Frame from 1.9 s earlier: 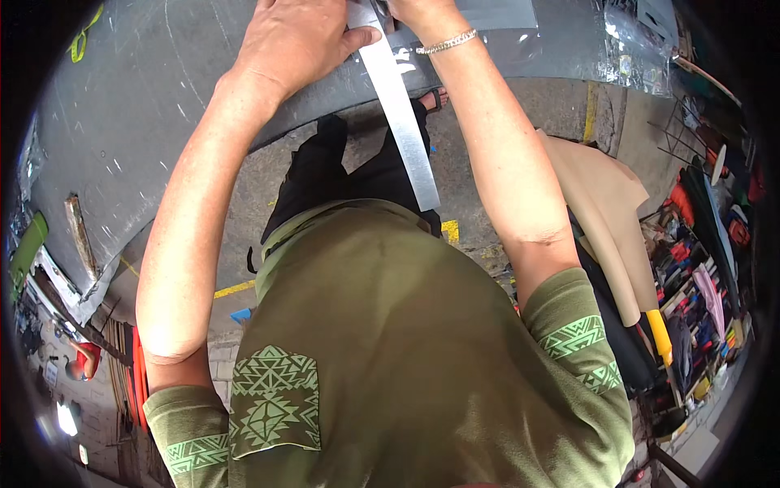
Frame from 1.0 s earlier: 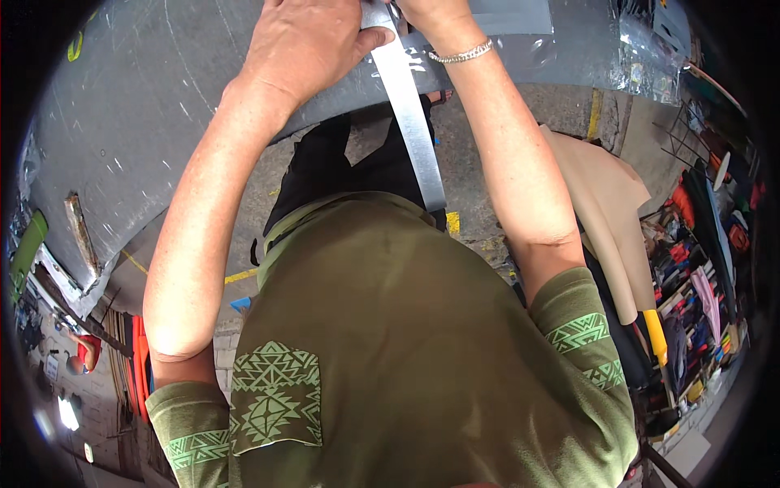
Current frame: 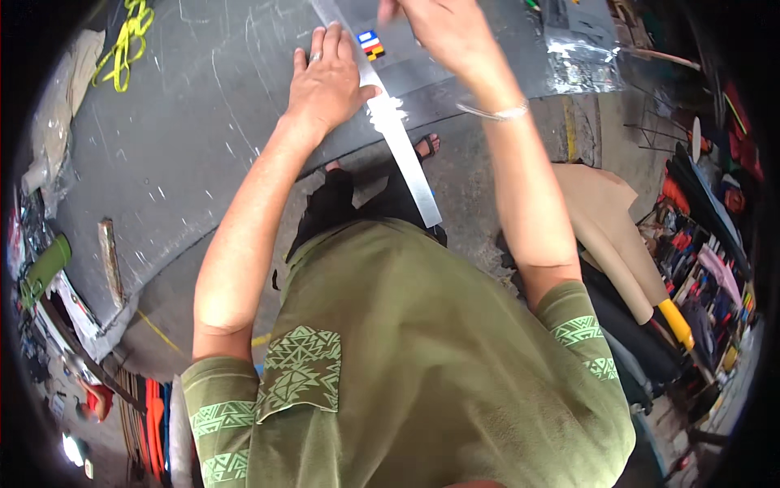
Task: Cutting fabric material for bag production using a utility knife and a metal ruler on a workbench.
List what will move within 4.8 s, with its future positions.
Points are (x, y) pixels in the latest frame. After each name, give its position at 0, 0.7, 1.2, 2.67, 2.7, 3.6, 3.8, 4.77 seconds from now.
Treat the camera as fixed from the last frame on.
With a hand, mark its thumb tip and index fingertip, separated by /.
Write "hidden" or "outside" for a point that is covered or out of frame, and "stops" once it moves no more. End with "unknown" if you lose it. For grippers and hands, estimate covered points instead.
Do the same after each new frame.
long metal ruler: (378, 98) (369, 73) (366, 69) (470, 59) (462, 60) (362, 55) (367, 57) (369, 60)
utility knife with red end: hidden (472, 160) (423, 154) (496, 182) (492, 179) (401, 141) (405, 141) (408, 136)
left hand: (369, 89)/(342, 34) (379, 86)/(348, 30) (380, 91)/(345, 35) (370, 83)/(348, 36) (377, 83)/(351, 37) (370, 61)/(336, 9) (369, 63)/(337, 7) (365, 72)/(334, 13)
right hand: outside (467, 170)/(442, 164) (418, 162)/(423, 151) (481, 169)/(474, 177) (475, 166)/(469, 172) (400, 155)/(417, 120) (401, 154)/(418, 114) (405, 151)/(420, 109)

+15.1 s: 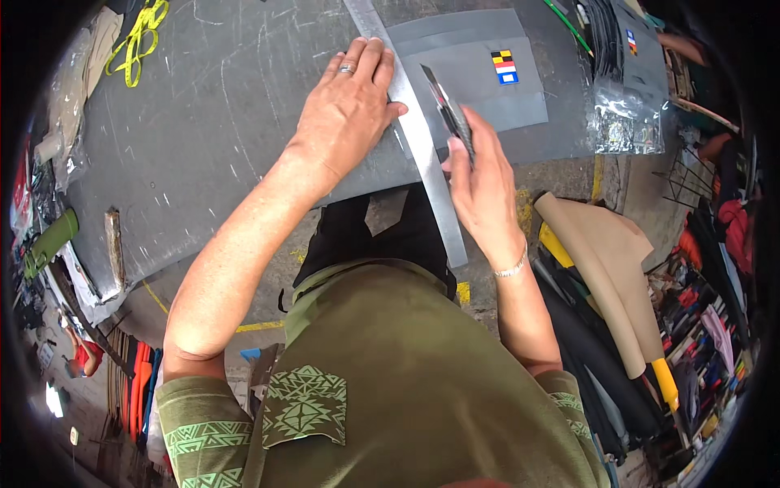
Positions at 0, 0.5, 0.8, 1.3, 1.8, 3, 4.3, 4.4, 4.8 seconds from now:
utility knife with red end: (451, 116) (410, 69) (409, 68) (406, 66) (405, 64) hidden (388, 25) stops
right hand: (461, 144)/(467, 107) (434, 103)/(425, 57) (435, 104)/(424, 58) (436, 102)/(422, 54) (437, 96)/(420, 52) outside outside stops

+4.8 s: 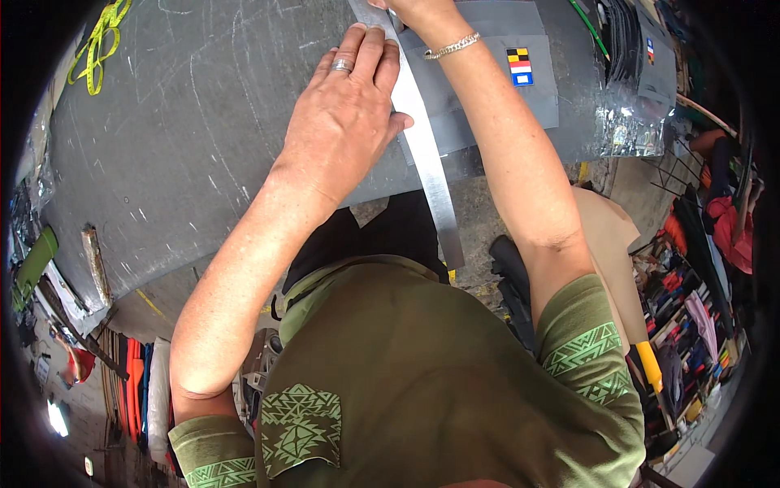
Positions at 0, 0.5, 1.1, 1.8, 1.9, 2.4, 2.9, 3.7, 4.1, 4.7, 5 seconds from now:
long metal ruler: (412, 107) (411, 108) (414, 108) (413, 110) (413, 111) (404, 76) (468, 15) (561, 10) stops
grey fabric panel with flag patch: (470, 83) (470, 83) (470, 83) (470, 83) (470, 83) (470, 83) (470, 84) (445, 126) (391, 132) (358, 99) (348, 97)
utility knife with red end: (396, 17) (393, 20) hidden hidden hidden (493, 115) (519, 186) (588, 52) stops
left hand: (410, 110)/(396, 41) (408, 109)/(396, 42) (409, 112)/(394, 45) (408, 111)/(392, 45) (408, 108)/(391, 42) (413, 103)/(401, 37) (400, 54)/(331, 8) (367, 45)/(365, 6) (379, 63)/outside (351, 44)/outside (339, 120)/(289, 72)
right hand: outside outside outside outside outside (447, 127)/(478, 98) (511, 188)/(530, 189) (459, 63)/(459, 17) (413, 50)/(414, 43) (523, 52)/(516, 45) (443, 119)/(443, 120)

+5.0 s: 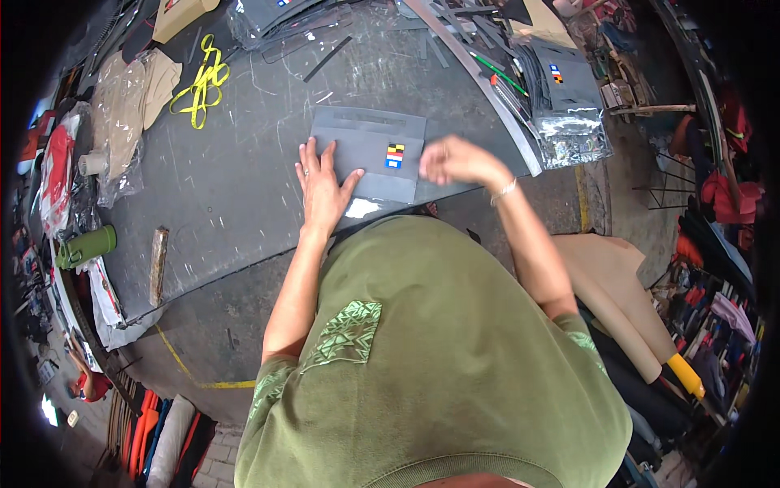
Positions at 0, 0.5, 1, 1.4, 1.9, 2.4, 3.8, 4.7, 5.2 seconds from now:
long metal ruler: (479, 78) (479, 78) (479, 78) (479, 78) (479, 78) (479, 78) (487, 86) (450, 108) (446, 99)
grey fabric panel with flag patch: (369, 156) (370, 159) (340, 137) (340, 137) (340, 137) (340, 137) (340, 137) (373, 134) (369, 158)
utility knife with red end: (508, 98) (507, 94) (505, 90) (570, 99) (527, 178) (560, 155) (525, 133) (503, 188) (510, 197)
left hand: (365, 173)/(334, 142) (333, 166)/(308, 138) (280, 121)/(257, 101) unknown
right hand: (425, 164)/(426, 166) (482, 66)/(493, 50) (500, 94)/(513, 81) (585, 102)/(585, 91) (540, 160)/(528, 174) (563, 144)/(557, 140) (524, 144)/(537, 136) (494, 194)/(496, 199) (499, 193)/(500, 198)

